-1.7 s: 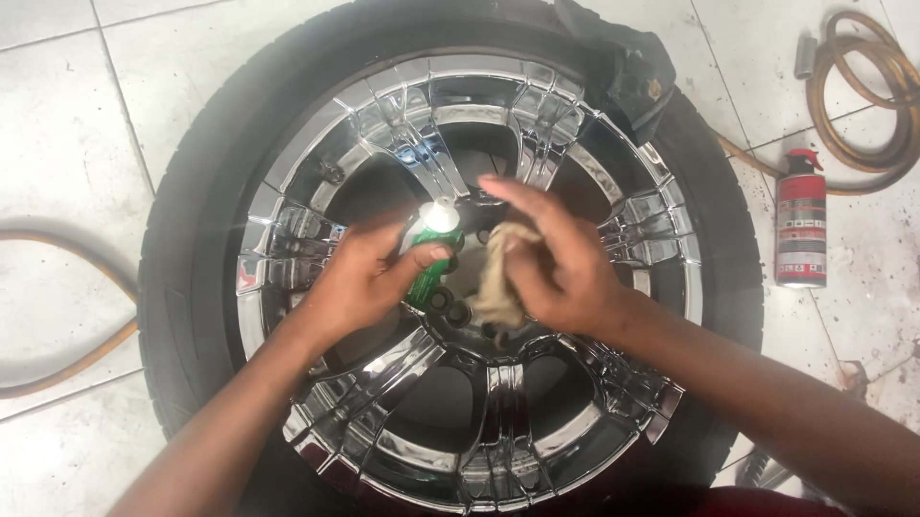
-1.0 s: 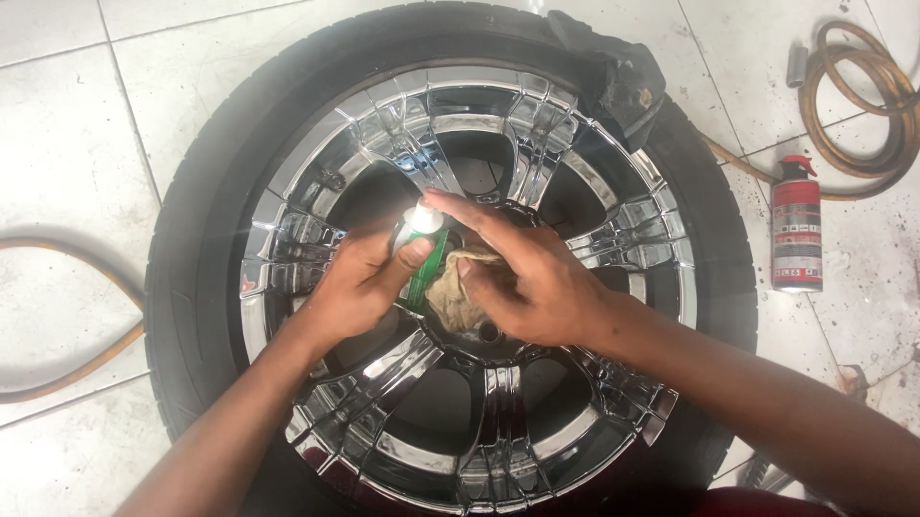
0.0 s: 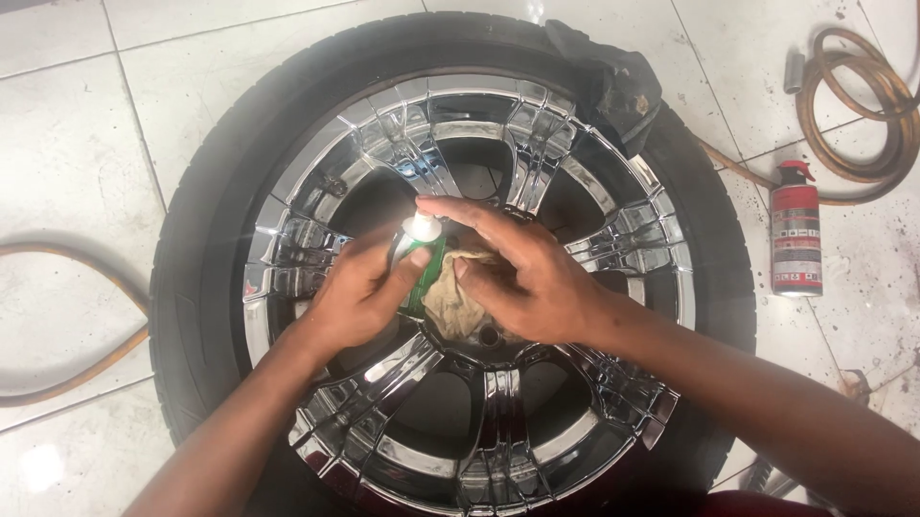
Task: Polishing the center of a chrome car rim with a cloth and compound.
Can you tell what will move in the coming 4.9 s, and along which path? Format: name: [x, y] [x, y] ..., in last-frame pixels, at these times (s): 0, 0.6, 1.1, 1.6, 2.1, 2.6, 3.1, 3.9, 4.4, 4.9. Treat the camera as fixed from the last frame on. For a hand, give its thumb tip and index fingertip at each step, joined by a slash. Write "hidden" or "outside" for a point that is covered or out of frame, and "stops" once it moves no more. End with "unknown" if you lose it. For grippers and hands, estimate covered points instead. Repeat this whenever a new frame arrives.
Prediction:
green tube of polishing compound: [418, 264] [420, 266] [399, 258] [405, 265] stops
dirty beige cloth: [456, 299] [454, 305] hidden hidden hidden [488, 270] [486, 263] stops
left hand: [424, 260]/[423, 261] [424, 257]/[430, 236] [405, 236]/[408, 233] [413, 248]/[405, 215] [413, 247]/[408, 220] [418, 260]/[406, 235] [414, 262]/[407, 232] [415, 261]/[408, 231] [415, 261]/[404, 232] [413, 257]/[404, 222]
right hand: [460, 273]/[427, 203] [466, 273]/[433, 208] [526, 287]/[470, 233] [506, 301]/[474, 234] [505, 294]/[476, 219] [488, 269]/[472, 226] [495, 249]/[457, 172] [489, 243]/[482, 207] [479, 242]/[475, 204] [489, 238]/[478, 199]

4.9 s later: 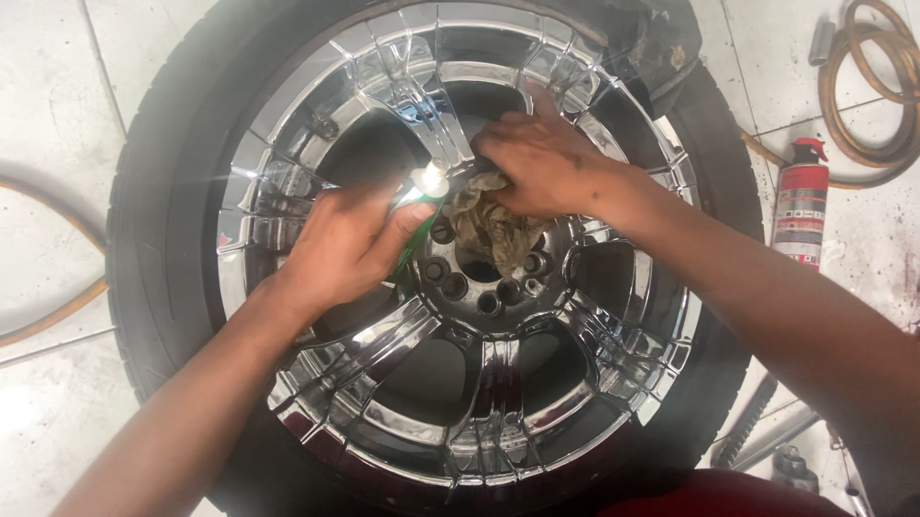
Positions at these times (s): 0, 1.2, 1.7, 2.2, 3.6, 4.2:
right hand: [497, 200]/[489, 156] [494, 214]/[494, 169] [493, 199]/[480, 158] [473, 196]/[484, 154] [482, 218]/[484, 149] [484, 201]/[483, 148]

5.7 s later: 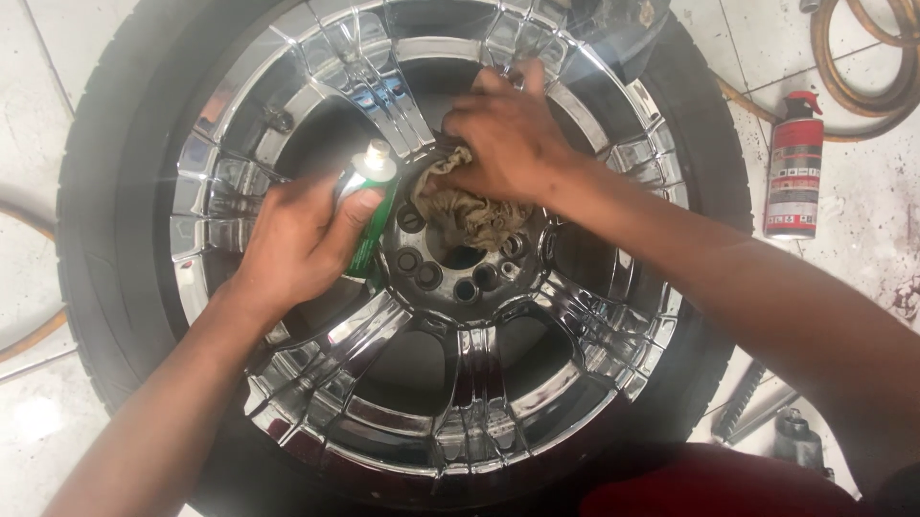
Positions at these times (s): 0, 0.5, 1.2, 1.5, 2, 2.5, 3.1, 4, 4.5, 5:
green tube of polishing compound: [365, 211] [373, 214] [373, 211] [372, 210] [370, 209] [389, 209] [392, 212] [371, 208] stops
dirty beige cloth: [467, 207] [469, 211] [511, 138] [452, 227] [473, 203] [486, 237] [474, 238] [521, 207] [523, 224] [520, 224]
left hand: [373, 197]/[367, 180] [381, 198]/[374, 166] [379, 200]/[368, 165] [380, 199]/[374, 162] [380, 199]/[370, 158] [397, 214]/[388, 186] [395, 216]/[396, 191] [382, 200]/[377, 167] stops
right hand: [436, 198]/[456, 142] [437, 196]/[462, 138] [513, 92]/[512, 64] [456, 227]/[450, 203] [461, 155]/[463, 139] [455, 241]/[435, 141] [433, 252]/[417, 156] [476, 274]/[420, 225] [470, 287]/[435, 235] [483, 286]/[415, 240]

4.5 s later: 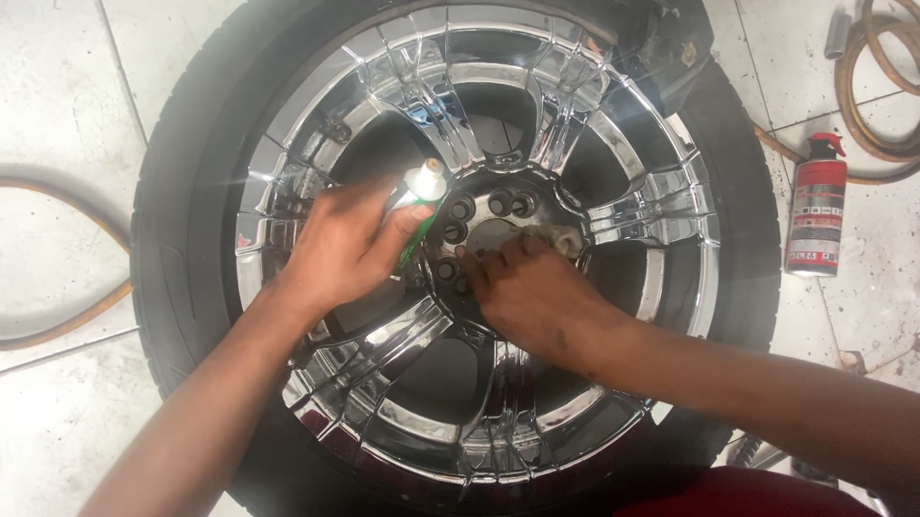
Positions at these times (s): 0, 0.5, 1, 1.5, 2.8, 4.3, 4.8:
dirty beige cloth: [552, 241] [551, 242] [554, 238] [552, 239] [483, 240] [457, 250] [459, 257]
left hand: [425, 215]/[421, 178] [426, 214]/[422, 176] [426, 213]/[422, 179] [427, 214]/[420, 178] [431, 214]/[429, 176] [416, 182]/[403, 203] [420, 192]/[421, 188]
right hand: [497, 299]/[465, 246] [510, 299]/[447, 250] [504, 301]/[439, 246] [517, 293]/[474, 212] [482, 213]/[482, 197] [463, 310]/[435, 236] [468, 315]/[447, 233]

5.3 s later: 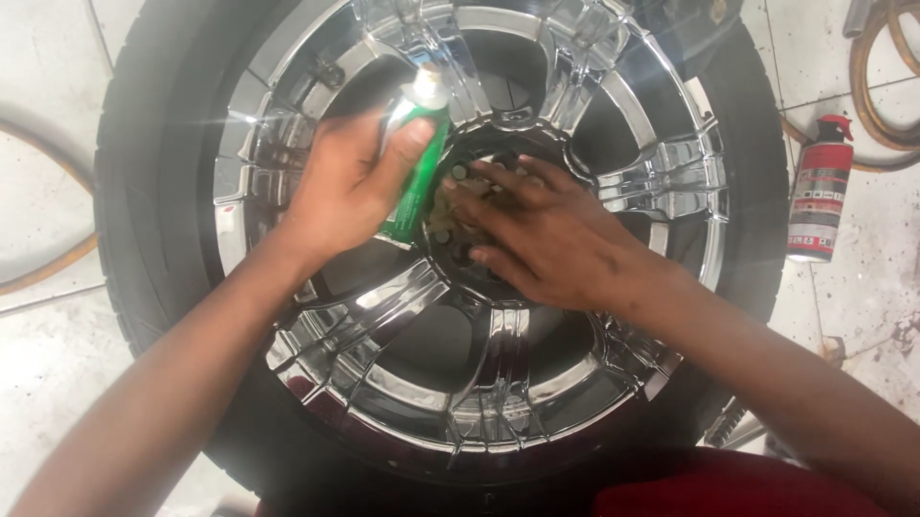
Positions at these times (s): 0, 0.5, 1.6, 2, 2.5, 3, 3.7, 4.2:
green tube of polishing compound: [414, 158] [427, 159] [422, 174] [427, 180] [416, 174] stops
dirty beige cloth: [460, 208] [458, 207] [449, 214] [461, 213] [454, 216] [464, 193] [462, 204] [470, 179]
left hand: [421, 127]/[404, 156] [441, 128]/[430, 151] [438, 159]/[433, 138] [440, 163]/[426, 151] [430, 149]/[419, 124] [425, 149]/[414, 137] [428, 150]/[419, 132] [430, 148]/[417, 125]
right hand: [475, 253]/[453, 182] [466, 273]/[444, 196] [472, 275]/[450, 198] [466, 261]/[449, 192] [470, 259]/[448, 170] [475, 244]/[473, 161] [482, 260]/[460, 201] [492, 241]/[477, 165]

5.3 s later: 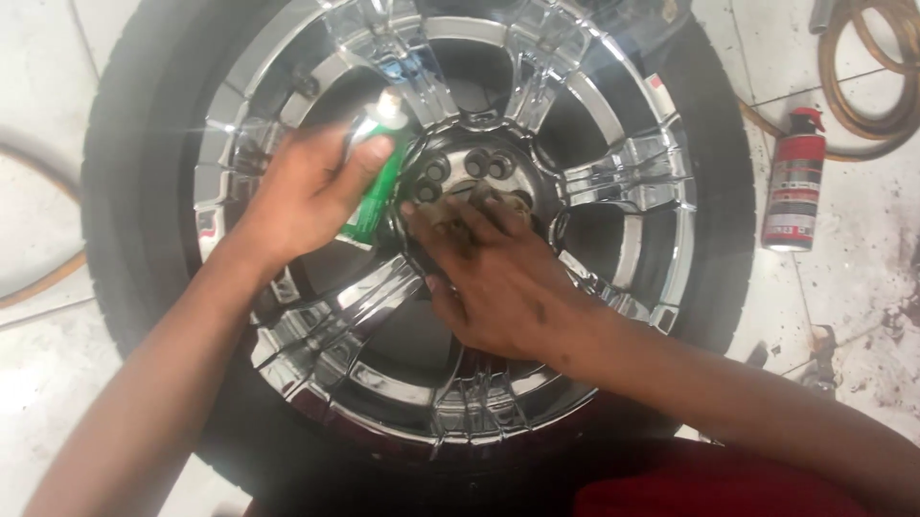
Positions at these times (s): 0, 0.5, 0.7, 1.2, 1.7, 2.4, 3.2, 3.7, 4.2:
dirty beige cloth: [467, 215] [467, 209] [456, 210] [466, 211] [467, 219] [465, 213] [469, 210] [482, 214] [489, 211]
left hand: [384, 145]/[363, 161] [378, 128]/[356, 159] [377, 130]/[357, 157] [377, 128]/[357, 159] [379, 133]/[355, 163] [382, 131]/[356, 157] [374, 126]/[359, 159] [373, 125]/[364, 151] [370, 114]/[366, 141]
right hand: [438, 283]/[414, 198] [433, 268]/[422, 174] [439, 260]/[426, 174] [419, 270]/[419, 180] [410, 304]/[398, 220] [395, 309]/[377, 213] [421, 300]/[414, 202] [392, 305]/[403, 193] [388, 308]/[403, 184]

